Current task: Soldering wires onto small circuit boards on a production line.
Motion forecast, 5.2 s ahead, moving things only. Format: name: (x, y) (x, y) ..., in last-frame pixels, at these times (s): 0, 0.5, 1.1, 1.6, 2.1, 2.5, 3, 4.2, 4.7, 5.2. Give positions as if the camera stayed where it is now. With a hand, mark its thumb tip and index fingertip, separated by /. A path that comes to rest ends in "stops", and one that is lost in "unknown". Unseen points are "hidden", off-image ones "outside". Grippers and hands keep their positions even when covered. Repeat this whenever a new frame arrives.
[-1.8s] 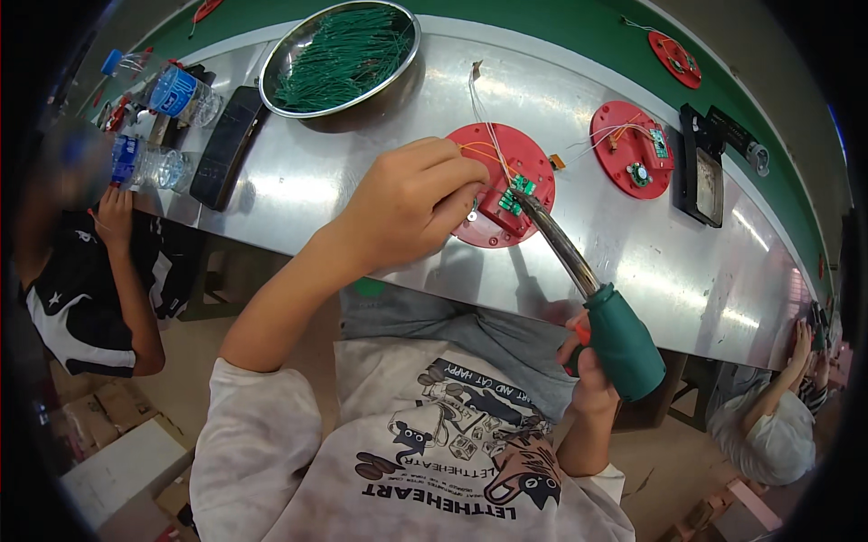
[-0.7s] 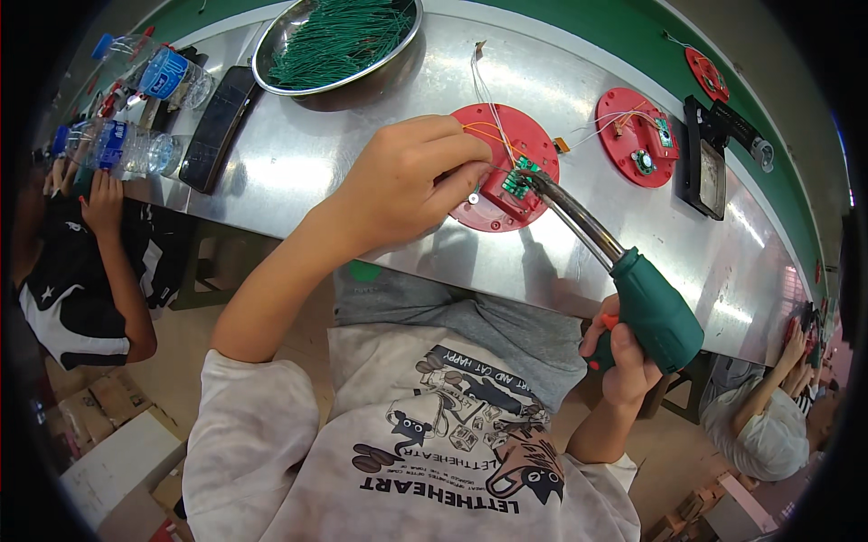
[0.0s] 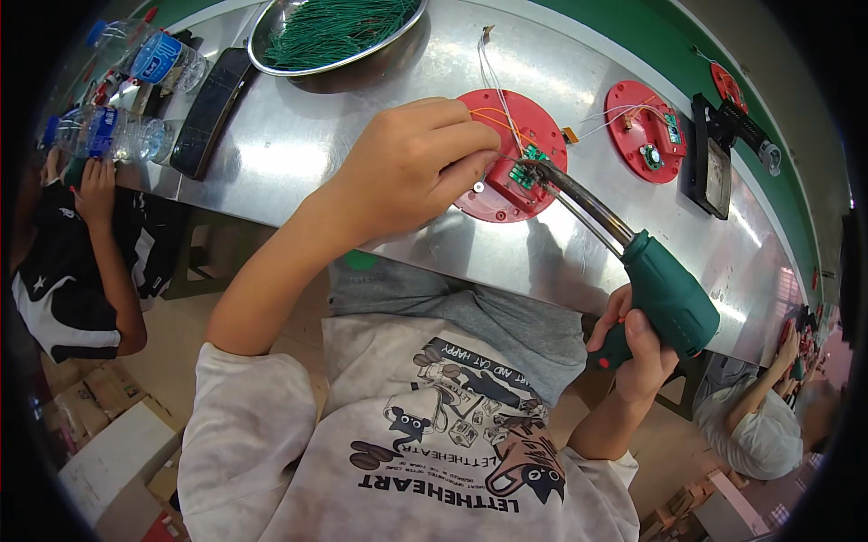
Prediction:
green soldering gun: (662, 287) (679, 298) (673, 301) (656, 299) (658, 293) (657, 294) (689, 298) (742, 309) (741, 315) (743, 320)
red disc with circuit board: (506, 156) (506, 156) (506, 156) (506, 156) (506, 156) (506, 156) (506, 156) (522, 163) (511, 161) outside
red disc with circuit board: (646, 131) (646, 131) (646, 131) (646, 131) (646, 131) (646, 131) (646, 131) (646, 131) (646, 131) (646, 158)
left hand: (484, 158)/(489, 148) (486, 159)/(491, 149) (449, 126)/(489, 103) (483, 165)/(497, 157) (485, 166)/(501, 156) (481, 166)/(502, 156) (486, 168)/(503, 158) (513, 168)/(568, 121) (552, 163)/(549, 104) (630, 179)/(637, 125)
right hand: (634, 316)/(625, 288) (648, 326)/(650, 268) (641, 326)/(644, 269) (621, 326)/(625, 275) (625, 321)/(621, 285) (626, 321)/(620, 288) (661, 319)/(665, 262) (733, 313)/(719, 291) stops

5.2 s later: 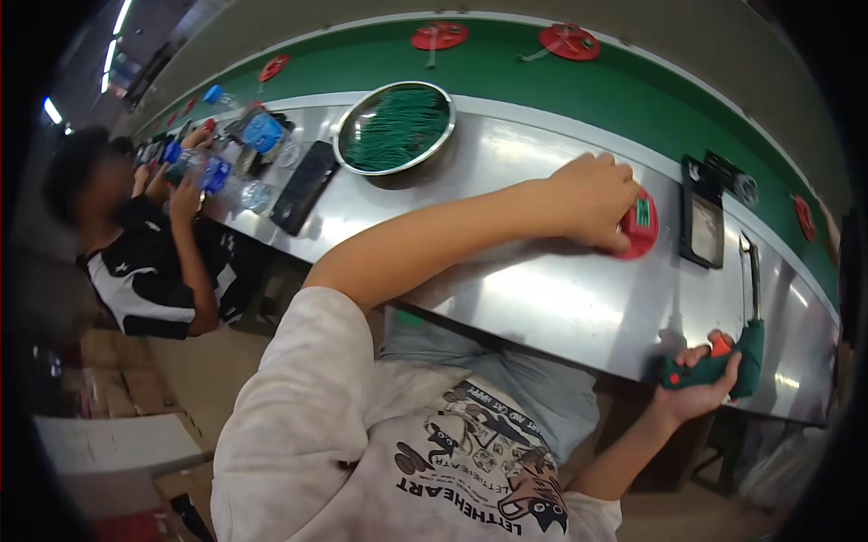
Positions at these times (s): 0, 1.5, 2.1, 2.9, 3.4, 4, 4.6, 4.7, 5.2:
green soldering gun: (747, 352) (683, 364) (642, 368) (674, 369) (673, 371) (642, 369) (645, 361) (662, 367) (697, 368)
red disc with circuit board: (628, 221) (527, 254) stops
left hand: (616, 242)/(621, 194) (514, 240)/(526, 232) (521, 271)/(532, 255) (522, 270)/(535, 255) (520, 259)/(535, 246) (524, 259)/(532, 254) (522, 259)/(530, 255) (523, 260)/(531, 255) (501, 240)/(515, 232)
right hand: (736, 354)/(718, 333) (659, 379)/(659, 341) (608, 389)/(617, 355) (643, 391)/(645, 357) (640, 388)/(649, 348) (610, 386)/(620, 347) (619, 382)/(624, 349) (629, 387)/(636, 350) (672, 379)/(678, 346)

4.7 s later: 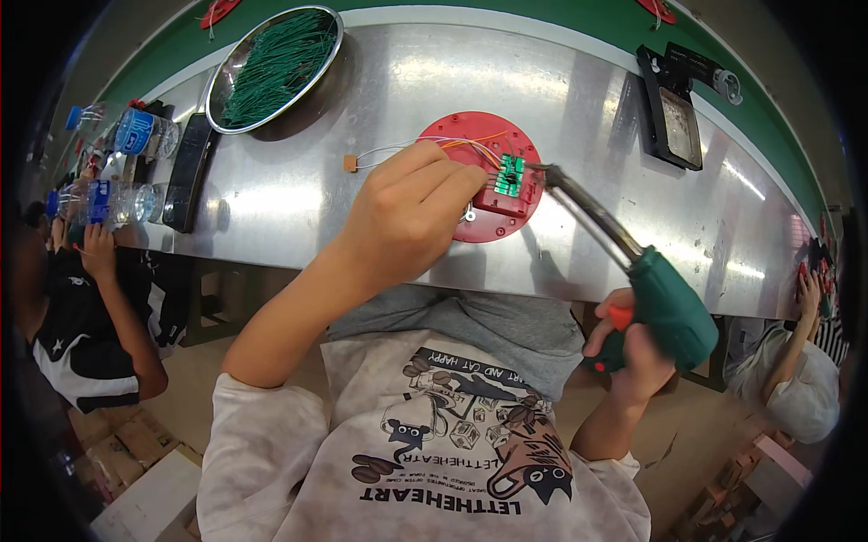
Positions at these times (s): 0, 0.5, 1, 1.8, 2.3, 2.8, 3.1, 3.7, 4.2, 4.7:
green soldering gun: (667, 298) (702, 293) (741, 299) (720, 312) (738, 307) (744, 292) (747, 296) (746, 294) (744, 317) (615, 292)
red disc with circuit board: (479, 176) (479, 176) (514, 169) outside stops
red disc with circuit board: hidden hidden outside outside (473, 150) (435, 155) stops
short green wire: hidden hidden hidden hidden hidden hidden hidden hidden (326, 11) (448, 154)
left hand: (468, 185)/(478, 177) (435, 164)/(453, 150) (500, 201)/(513, 133) outside (463, 134)/(520, 137) (287, 28)/(298, 0) (300, 40)/(310, 33) (316, 56)/(321, 47) (320, 26)/(320, 11) (432, 156)/(435, 148)
right hand: (633, 327)/(631, 278) (678, 309)/(675, 266) (722, 306)/(712, 271) (705, 314)/(695, 286) (721, 311)/(710, 283) (731, 295)/(717, 269) (733, 298)/(719, 271) (734, 298)/(720, 273) (725, 318)/(714, 288) (564, 319)/(575, 284)

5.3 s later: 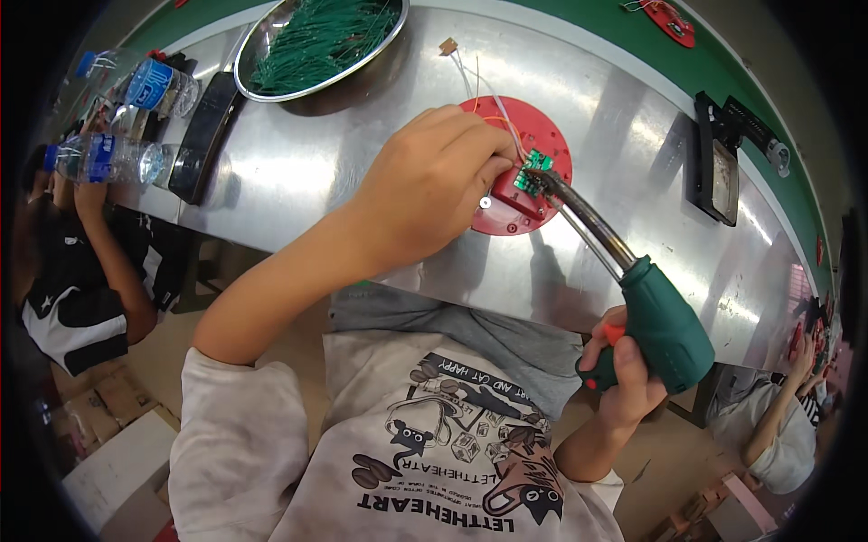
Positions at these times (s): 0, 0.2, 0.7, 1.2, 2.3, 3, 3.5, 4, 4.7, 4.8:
green soldering gun: (662, 316) (668, 311) (688, 313) (684, 318) (673, 312) (709, 321) (701, 322) (681, 323) (672, 313) (674, 313)
left hand: (501, 166)/(502, 158) (501, 165)/(502, 159) (502, 159)/(507, 152) (503, 165)/(514, 155) (496, 171)/(507, 163) (492, 170)/(503, 158) (490, 171)/(488, 166) stops
right hand: (623, 342)/(622, 300) (630, 341)/(623, 305) (650, 344)/(654, 290) (641, 349)/(654, 290) (632, 345)/(627, 309) (674, 345)/(666, 304) (667, 343)/(673, 292) (639, 348)/(653, 292) (628, 339)/(640, 289) (630, 340)/(641, 289)

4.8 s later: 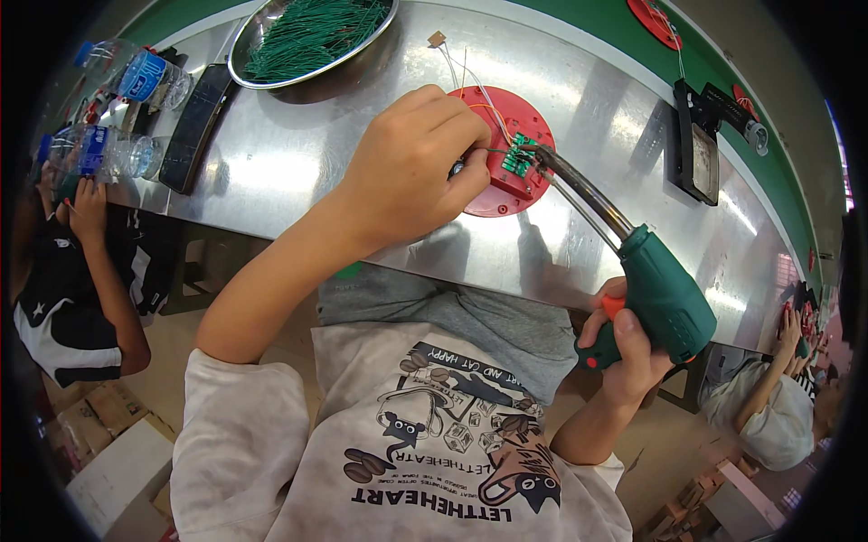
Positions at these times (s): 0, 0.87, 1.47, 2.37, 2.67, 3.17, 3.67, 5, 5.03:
green soldering gun: (662, 285) (674, 285) (662, 293) (653, 284) (678, 293) (705, 306) (748, 354) (749, 347) (750, 342)
red disc with circuit board: (492, 150) (492, 150) (492, 150) (492, 150) (492, 150) (492, 150) (529, 66) outside outside
red disc with circuit board: (654, 22) (654, 22) (654, 22) (654, 22) (654, 22) (654, 22) (654, 22) (547, 150) (538, 148)
left hand: (476, 155)/(472, 150) (475, 154)/(472, 148) (477, 153)/(484, 144) (475, 160)/(475, 155) (477, 161)/(478, 154) (470, 163)/(475, 156) (524, 76)/(545, 17) (508, 141)/(517, 138) (499, 148)/(508, 145)
right hand: (620, 312)/(628, 264) (636, 315)/(641, 268) (621, 321)/(632, 269) (612, 317)/(616, 269) (640, 322)/(640, 281) (677, 325)/(666, 294) (735, 354)/(731, 328) (742, 336)/(732, 321) (743, 334)/(732, 320)

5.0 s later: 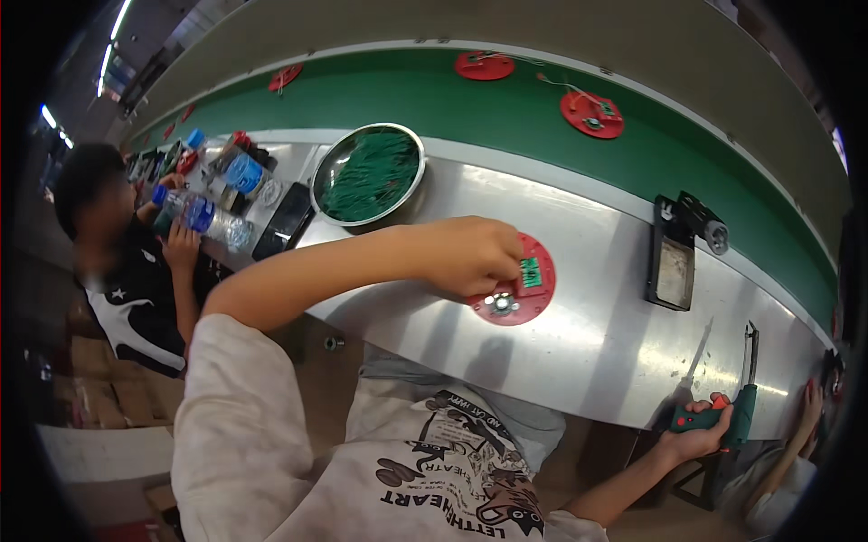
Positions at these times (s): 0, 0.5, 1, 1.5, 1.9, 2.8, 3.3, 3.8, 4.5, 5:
green soldering gun: (742, 411) (748, 407) (747, 403) (750, 402) (750, 403) (600, 390) (598, 382) (601, 382) (600, 381) (614, 376)
red disc with circuit board: (510, 279) (476, 280) stops
short green wire: hidden hidden hidden hidden (388, 150) (486, 282) stops
left hand: (491, 278)/(496, 276) (460, 249)/(477, 236) (389, 145)/(390, 139) (388, 152)/(389, 145) (385, 147)/(385, 141) (475, 287)/(471, 287) (472, 286)/(464, 287) (471, 281)/(472, 279) stops
right hand: (733, 405)/(723, 394) (739, 400)/(727, 391) (739, 399)/(726, 390) (740, 401)/(729, 389) (740, 400)/(730, 388) (561, 410)/(578, 370) (562, 405)/(574, 368) (562, 404)/(578, 365) (562, 403)/(575, 365) (577, 399)/(589, 364)

